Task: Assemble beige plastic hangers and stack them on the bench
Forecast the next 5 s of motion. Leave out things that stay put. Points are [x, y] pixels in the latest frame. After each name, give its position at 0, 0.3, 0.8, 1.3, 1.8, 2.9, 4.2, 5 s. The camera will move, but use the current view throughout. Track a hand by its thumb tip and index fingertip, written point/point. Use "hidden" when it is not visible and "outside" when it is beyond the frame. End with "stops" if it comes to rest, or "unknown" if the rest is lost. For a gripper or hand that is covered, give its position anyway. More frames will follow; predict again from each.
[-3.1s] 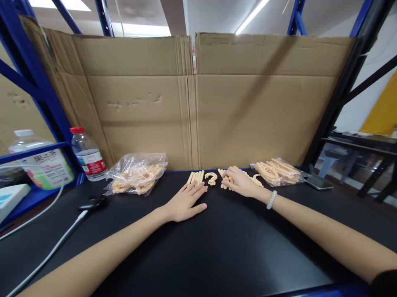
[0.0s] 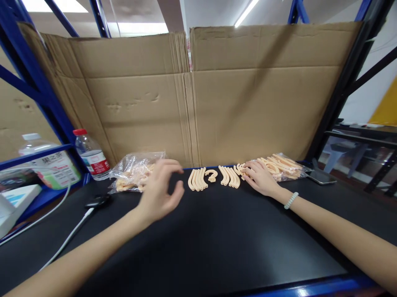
beige plastic hanger arm: [190, 180] [190, 180] [190, 180] [190, 177] [183, 174] [185, 185] [196, 203] [195, 191]
beige plastic hanger hook: hidden hidden hidden hidden [210, 174] [213, 163] [222, 192] [223, 187]
left hand: [186, 182]/[188, 170] [189, 193]/[192, 182] [189, 193]/[194, 188] [191, 193]/[195, 192] [189, 188]/[192, 190] [200, 194]/[186, 189] [214, 205]/[208, 206] [214, 201]/[206, 199]
right hand: [244, 175]/[242, 175] [244, 174]/[243, 175] [248, 171]/[246, 174] [241, 174]/[236, 175] [209, 179]/[208, 179] [216, 167]/[216, 168] [216, 200]/[217, 201] [213, 200]/[217, 200]

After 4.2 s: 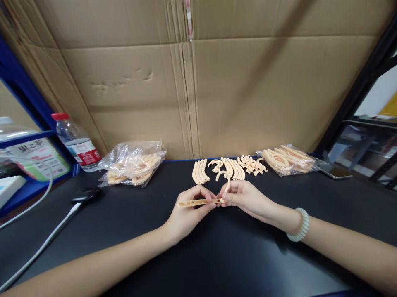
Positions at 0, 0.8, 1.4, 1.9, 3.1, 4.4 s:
beige plastic hanger arm: [197, 202] [195, 188] [189, 183] [188, 183] [191, 187] [193, 188]
beige plastic hanger hook: [227, 188] [228, 182] [216, 175] [210, 176] [208, 185] [210, 187]
beige plastic hanger arm: [226, 167] [226, 167] [226, 167] [226, 164] [227, 170] [224, 184]
left hand: [218, 203]/[211, 204] [218, 199]/[208, 195] [216, 195]/[213, 190] [215, 194]/[212, 190] [218, 201]/[213, 199] [218, 204]/[211, 201]
right hand: [221, 198]/[221, 197] [217, 197]/[222, 197] [234, 167]/[229, 163] [229, 177]/[224, 179] [223, 191]/[224, 173] [216, 207]/[220, 202]

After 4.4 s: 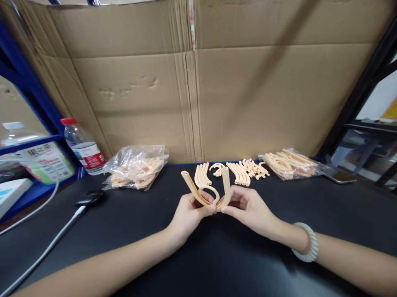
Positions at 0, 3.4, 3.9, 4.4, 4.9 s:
beige plastic hanger arm: [195, 191] [209, 200] stops
beige plastic hanger hook: [212, 191] [224, 182] stops
beige plastic hanger arm: [226, 188] [249, 197] stops
beige plastic hanger arm: [197, 174] [197, 174] [197, 174] [197, 178] [198, 184]
left hand: [220, 208]/[214, 205] [199, 198]/[199, 198] [188, 184]/[198, 179] [192, 187]/[200, 182] [193, 188]/[201, 188]

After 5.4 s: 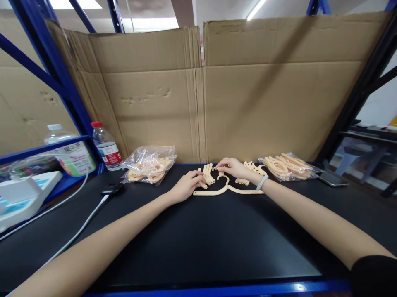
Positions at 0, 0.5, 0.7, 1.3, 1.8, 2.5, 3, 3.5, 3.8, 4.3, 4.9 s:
beige plastic hanger arm: [201, 179] [211, 179] [215, 182] [209, 184] [207, 187] [212, 192] [207, 188] [203, 186] stops
beige plastic hanger hook: [216, 168] [230, 179] [230, 182] [236, 181] [230, 179] [228, 181] [229, 180] [227, 180] [219, 179] [222, 182] [216, 180]
left hand: [200, 183]/[205, 185] [208, 183]/[214, 186] [214, 189]/[217, 192] [214, 190]/[207, 176] [215, 192]/[213, 192] [218, 197]/[217, 198] [218, 192]/[212, 193] [225, 198]/[217, 193] [223, 196]/[220, 194] stops
right hand: [218, 169]/[216, 170] [230, 181]/[228, 177] [229, 184]/[226, 180] [229, 186]/[235, 184] [227, 188]/[227, 192] [223, 190]/[227, 195] [224, 189]/[226, 193] [221, 194]/[222, 194] [237, 174]/[232, 172] [239, 167]/[235, 169] [233, 182]/[238, 170]

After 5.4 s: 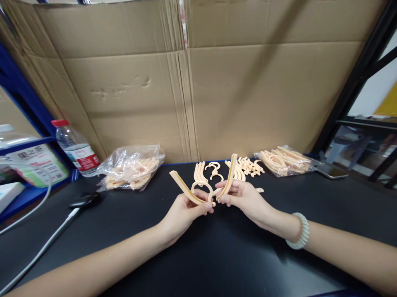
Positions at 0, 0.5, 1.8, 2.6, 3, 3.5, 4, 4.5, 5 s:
beige plastic hanger arm: [189, 193] [189, 194] [189, 191] [200, 195] [204, 202] [204, 202] stops
beige plastic hanger hook: [205, 186] [204, 191] [204, 187] [230, 176] [224, 177] [222, 179] [225, 177] stops
beige plastic hanger arm: [230, 179] [227, 183] [227, 183] [246, 193] [244, 197] [242, 198] [242, 194] [244, 197] [242, 194]
left hand: [215, 205]/[212, 205] [216, 209]/[210, 208] [215, 205]/[207, 205] [196, 192]/[192, 189] [194, 203]/[193, 203] [194, 201]/[192, 204] [195, 198]/[195, 199] stops
right hand: [217, 199]/[216, 187] [216, 202]/[215, 199] [211, 207]/[213, 200] [253, 193]/[253, 190] [254, 195]/[254, 192] [252, 197]/[255, 196] [252, 191]/[249, 190] [257, 194]/[252, 193] [256, 191]/[252, 190]

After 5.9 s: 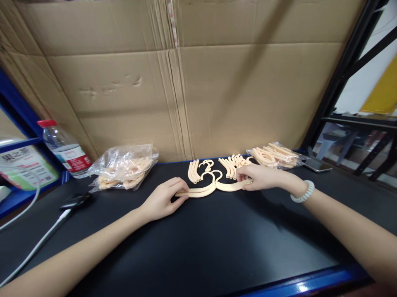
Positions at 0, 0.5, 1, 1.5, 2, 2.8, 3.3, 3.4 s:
beige plastic hanger arm: [190, 172] [190, 172] [190, 172] [190, 172] [190, 170] [178, 168] [190, 184] [190, 186]
beige plastic hanger hook: [207, 162] [207, 162] [207, 162] [207, 162] [204, 163] [209, 154] [217, 167] [218, 168]
left hand: [186, 196]/[188, 195] [186, 195]/[188, 194] [185, 195]/[188, 195] [183, 185]/[183, 183] [191, 171]/[188, 168] [186, 164]/[184, 164] [196, 185]/[192, 182] [199, 188]/[194, 186]
right hand: [247, 186]/[242, 185] [247, 186]/[242, 185] [247, 186]/[243, 185] [236, 173]/[236, 173] [202, 164]/[210, 163] [207, 152]/[209, 154] [217, 178]/[223, 176] [218, 181]/[224, 179]

